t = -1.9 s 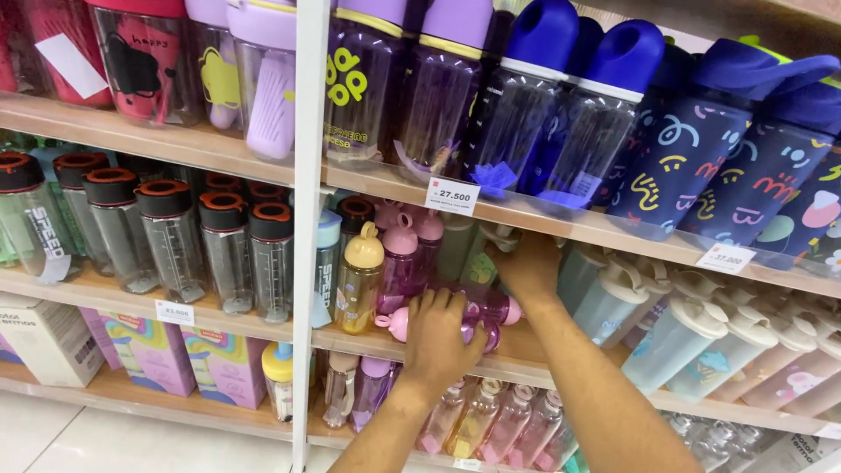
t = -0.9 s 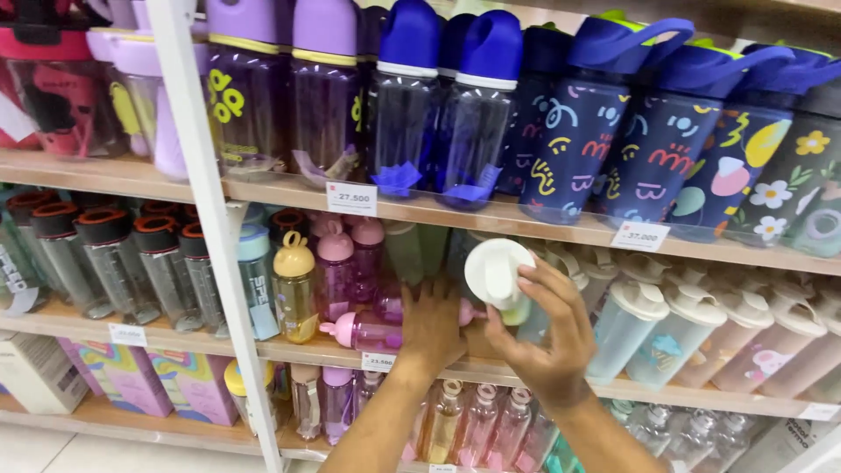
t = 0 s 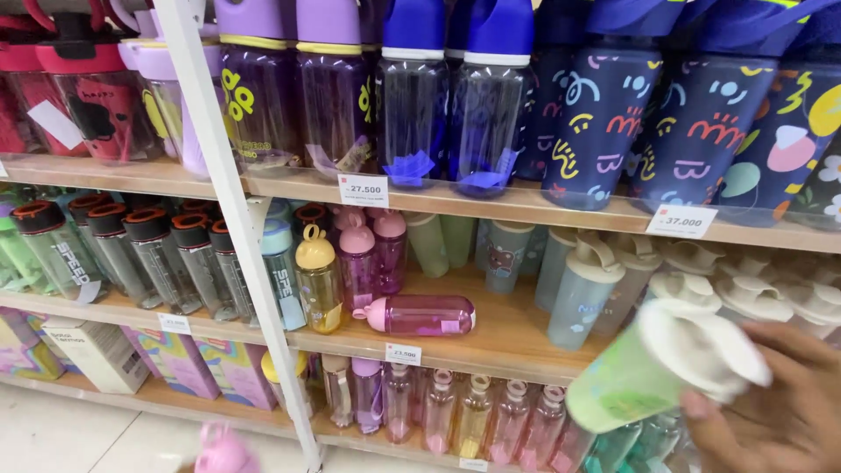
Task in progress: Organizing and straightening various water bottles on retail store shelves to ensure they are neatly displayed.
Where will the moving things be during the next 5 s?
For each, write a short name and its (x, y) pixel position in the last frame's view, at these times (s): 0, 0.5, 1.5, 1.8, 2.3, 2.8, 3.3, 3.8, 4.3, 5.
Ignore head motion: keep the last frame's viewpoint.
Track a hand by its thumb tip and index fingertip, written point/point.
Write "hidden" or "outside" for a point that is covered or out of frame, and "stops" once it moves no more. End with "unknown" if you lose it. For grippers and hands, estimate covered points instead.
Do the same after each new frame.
green tumbler with white lid: (657, 368) (509, 370) (519, 345) (451, 351) (388, 366) (384, 360) (429, 357) (475, 291) (470, 268) (474, 261)
pink bottle with eared cap: (420, 315) (420, 315) (438, 313) (383, 404) (340, 409) (340, 402) (376, 400) (388, 359) (395, 368) (475, 317)
right hand: (685, 390)/(731, 340) (531, 315)/(536, 302) (547, 297)/(550, 278) (475, 302)/(482, 287) (412, 263)/(448, 211) (414, 267)/(441, 245) (463, 308)/(450, 294) (464, 289)/(503, 256) (453, 293)/(479, 275) (442, 352)/(455, 291)

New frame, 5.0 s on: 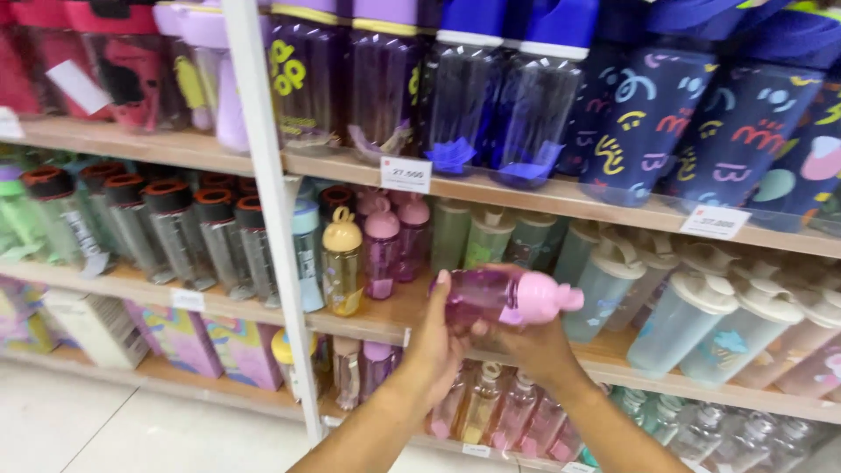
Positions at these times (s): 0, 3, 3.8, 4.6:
pink bottle with eared cap: (499, 298) (435, 240) stops
pink bottle with eared cap: hidden (380, 432) (466, 288) (454, 283)
left hand: (440, 276)/(475, 287) (358, 453)/(354, 447) (435, 322)/(433, 308) (425, 345)/(421, 322)
right hand: (470, 328)/(481, 272) (462, 353)/(449, 337) (449, 322)/(468, 294) (435, 326)/(456, 299)

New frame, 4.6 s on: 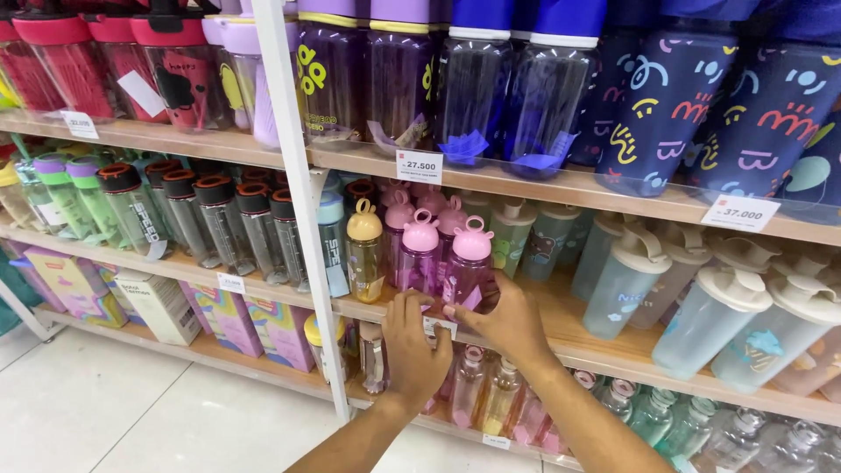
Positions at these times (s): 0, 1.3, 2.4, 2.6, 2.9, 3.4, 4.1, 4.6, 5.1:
green tumbler with white lid: (509, 236) (503, 261) (513, 260) stops
blue koala tumbler with white lid: (548, 242) hidden (556, 273) (558, 291) (554, 293) (562, 296) stops
pale blue tumbler with white lid: (623, 284) (623, 284) (623, 284) (623, 284) (623, 284) (601, 288) (634, 304) (623, 299) (610, 302)
left hand: (437, 327)/(433, 305) (534, 303)/(536, 240) (521, 274)/(525, 233) (524, 275)/(525, 233) (524, 277)/(526, 232) (522, 285)/(528, 228) stops
right hand: (446, 309)/(469, 285) (549, 271)/(530, 228) (565, 213)/(548, 207) (583, 250)/(547, 227) (580, 257)/(547, 230) (608, 244)/(602, 223) (658, 248)/(630, 233) (659, 262)/(643, 241) (636, 261)/(620, 241)

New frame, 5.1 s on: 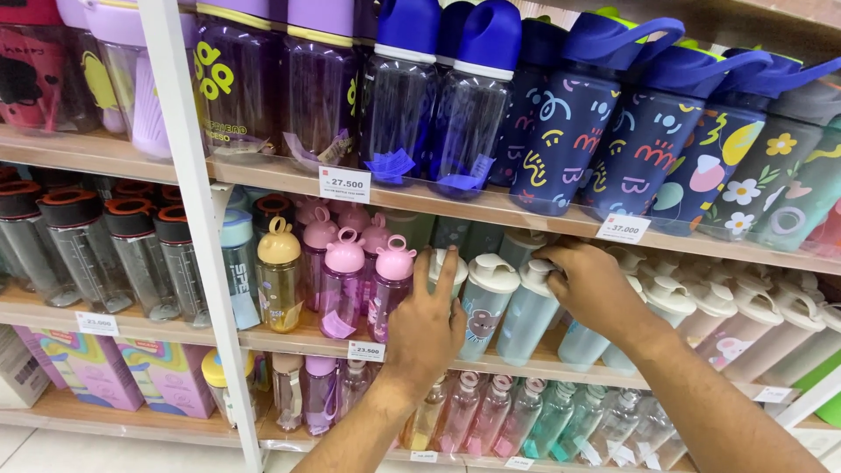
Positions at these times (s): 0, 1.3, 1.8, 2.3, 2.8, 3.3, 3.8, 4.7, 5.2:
green tumbler with white lid: (443, 282) (443, 306) (443, 306) (443, 306) (443, 306) (443, 306) (443, 306) (443, 306) hidden
left hand: (452, 307)/(454, 250) (472, 406)/(466, 360) outside outside outside outside outside (33, 4)/outside outside
right hand: (550, 275)/(535, 256) (579, 259)/(576, 281) (569, 349)/(550, 284) (394, 463)/(368, 434) (195, 298)/(231, 323) (189, 286)/(203, 315) (234, 287)/(256, 304) (263, 300)/(283, 311) unknown

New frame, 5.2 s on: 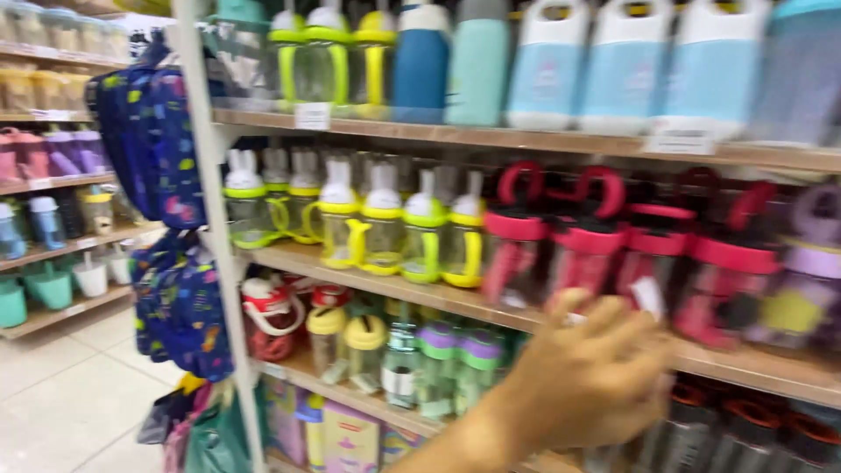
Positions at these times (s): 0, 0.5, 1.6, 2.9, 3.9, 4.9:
yellow bunny sippy cup: hidden (291, 199) (296, 210) (271, 216) stops
yellow bunny sippy cup: (340, 218) (340, 218) (307, 230) (295, 221) stops
yellow bunny sippy cup: (382, 225) (382, 225) (382, 225) (382, 225) (382, 225) (327, 226)
left hand: (656, 367)/(656, 347) (244, 244)/(237, 224) (262, 226)/(269, 208) (225, 224)/(206, 216) (287, 272)/(270, 237) (295, 273)/(275, 239)

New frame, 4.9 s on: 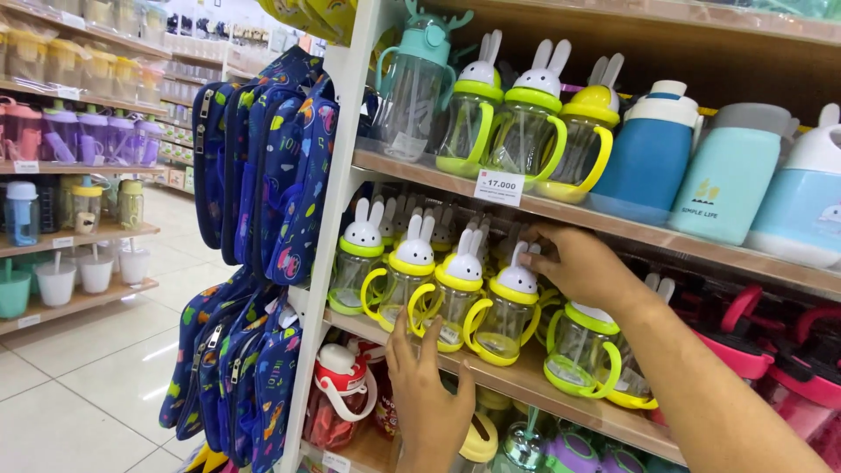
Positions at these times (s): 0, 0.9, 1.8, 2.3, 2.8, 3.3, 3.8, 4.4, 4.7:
green bunny sippy cup: (581, 344) (581, 344) (581, 344) (581, 344) (576, 337) (518, 320) stops
yellow bunny sippy cup: (637, 368) (637, 368) (637, 368) (637, 368) (637, 368) (637, 368) (637, 362) (625, 356) (578, 340)
left hand: (463, 362)/(439, 317) (495, 375)/(480, 337) (496, 380)/(480, 341) (496, 380)/(477, 341) (495, 378)/(481, 346) (499, 377)/(470, 330) stops
right hand: (524, 260)/(526, 239) (507, 262)/(517, 244) (546, 253)/(528, 242) (525, 258)/(519, 244) (579, 279)/(589, 284) (548, 269)/(538, 268) (649, 299)/(665, 311) (631, 291)/(621, 281) (602, 286)/(588, 285)

